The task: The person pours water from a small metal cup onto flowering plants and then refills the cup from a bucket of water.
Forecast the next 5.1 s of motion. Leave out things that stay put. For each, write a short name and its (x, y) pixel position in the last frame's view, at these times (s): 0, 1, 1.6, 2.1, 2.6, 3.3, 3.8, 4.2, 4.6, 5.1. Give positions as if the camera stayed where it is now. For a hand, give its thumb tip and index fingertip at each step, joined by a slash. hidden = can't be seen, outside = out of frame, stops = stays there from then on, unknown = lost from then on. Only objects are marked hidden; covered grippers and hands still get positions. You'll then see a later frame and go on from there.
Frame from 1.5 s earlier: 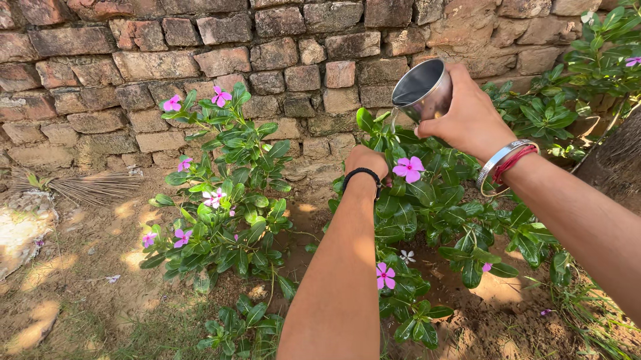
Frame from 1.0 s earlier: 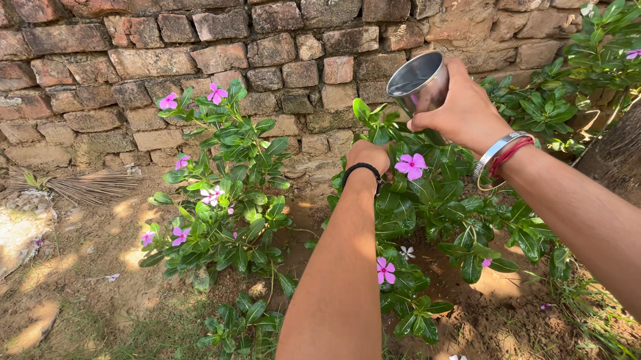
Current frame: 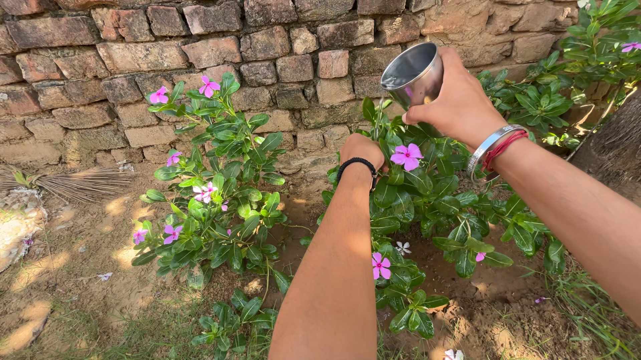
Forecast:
left hand: (377, 153)/(380, 160) (381, 157)/(382, 163) (382, 154)/(383, 161) (382, 157)/(383, 161) (381, 160)/(382, 164) (388, 158)/(389, 160) (390, 150)/(390, 158) (382, 154)/(386, 159) (382, 158)/(386, 158) (396, 145)/(394, 161)

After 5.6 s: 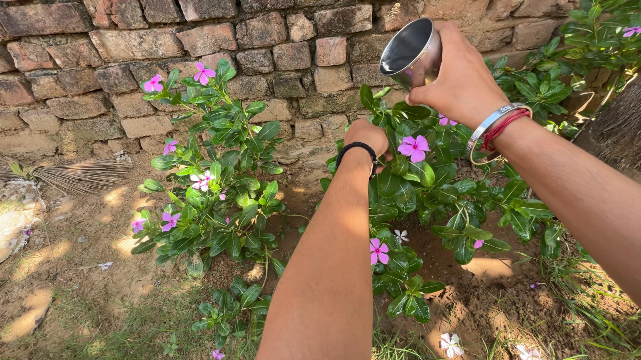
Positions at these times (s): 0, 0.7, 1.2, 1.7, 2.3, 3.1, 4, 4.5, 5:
left hand: (384, 137)/(387, 145) (387, 142)/(387, 148) (385, 146)/(382, 144) (384, 138)/(384, 144) (385, 132)/(387, 144) (384, 130)/(385, 141) (407, 128)/(399, 142) (396, 132)/(392, 140) (398, 133)/(395, 142)

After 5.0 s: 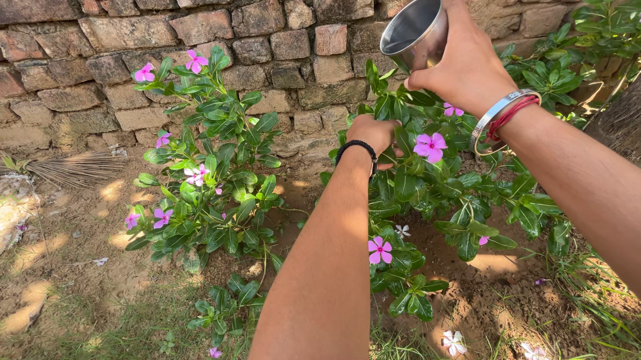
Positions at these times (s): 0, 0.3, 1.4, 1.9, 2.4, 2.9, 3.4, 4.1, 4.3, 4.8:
small steel cup: (417, 37) (417, 38) (415, 40) (414, 40) (427, 48) (424, 40) (416, 36) (311, 75) (308, 77) (317, 68)
left hand: (400, 124)/(397, 134) (404, 106)/(402, 128) (392, 123)/(397, 129) (390, 125)/(394, 129) (400, 95)/(388, 118) (377, 101)/(371, 124) (418, 85)/(390, 28) (337, 90)/(284, 60) (336, 90)/(286, 67) (346, 84)/(290, 60)
right hand: (411, 85)/(434, 3) (411, 85)/outside (411, 87)/(432, 12) (413, 87)/(432, 6) (412, 80)/(442, 23) (405, 66)/(437, 21) (393, 43)/outside (328, 256)/(326, 233) (350, 237)/(318, 235) (372, 160)/(358, 102)

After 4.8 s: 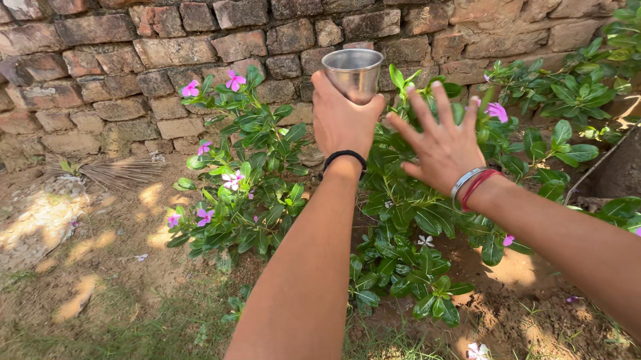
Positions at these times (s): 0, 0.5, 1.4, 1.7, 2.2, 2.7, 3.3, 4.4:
small steel cup: (354, 82) (403, 99) (398, 95) (397, 97) (401, 99) (391, 98) (390, 92) (392, 88)
left hand: (380, 96)/(329, 75) (407, 129)/(381, 80) (399, 125)/(379, 76) (397, 133)/(382, 79) (404, 134)/(381, 78) (386, 131)/(375, 80) (387, 118)/(372, 71) (392, 120)/(374, 66)
right hand: (402, 168)/(391, 113) (418, 160)/(425, 107) (408, 141)/(416, 109) (405, 142)/(419, 104) (406, 135)/(418, 107) (407, 130)/(411, 103) (405, 120)/(411, 110) (406, 116)/(409, 111)

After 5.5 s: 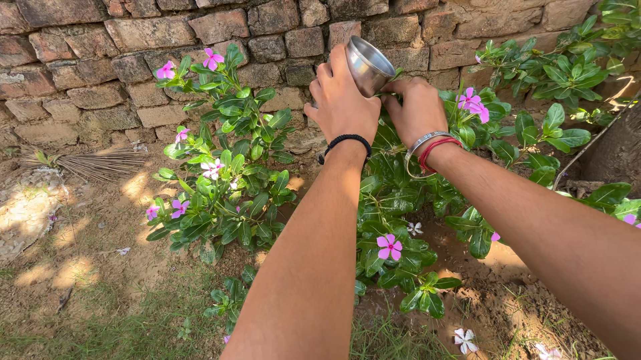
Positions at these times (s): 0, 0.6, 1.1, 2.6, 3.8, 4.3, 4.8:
small steel cup: (366, 69) (369, 72) (364, 67) (374, 74) (375, 74) (378, 74) (381, 70)
left hand: (371, 100)/(342, 45) (369, 104)/(359, 47) (372, 99)/(339, 45) (386, 102)/(351, 55) (387, 105)/(348, 57) (390, 104)/(351, 54) (391, 101)/(355, 52)
right hand: (387, 99)/(387, 89) (387, 99)/(396, 91) (387, 98)/(387, 88) (507, 137)/(482, 166) (443, 94)/(490, 77) (413, 101)/(416, 89) (405, 126)/(438, 121)

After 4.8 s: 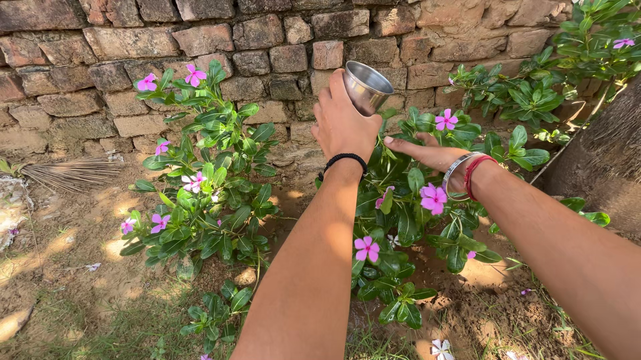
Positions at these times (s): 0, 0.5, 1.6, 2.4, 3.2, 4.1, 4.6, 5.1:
small steel cup: (364, 90) (370, 88) (366, 86) (363, 88) (353, 92) (368, 99) (374, 102) (379, 102)
left hand: (373, 119)/(339, 72) (381, 119)/(343, 69) (378, 111)/(342, 65) (389, 106)/(337, 72) (370, 113)/(329, 75) (367, 129)/(348, 73) (375, 132)/(356, 77) (384, 134)/(359, 80)
right hand: (387, 143)/(416, 139) (391, 144)/(381, 167) (408, 111)/(389, 116) (420, 96)/(405, 101) (406, 107)/(407, 110) (407, 119)/(397, 127) (405, 122)/(399, 129) (409, 123)/(404, 130)

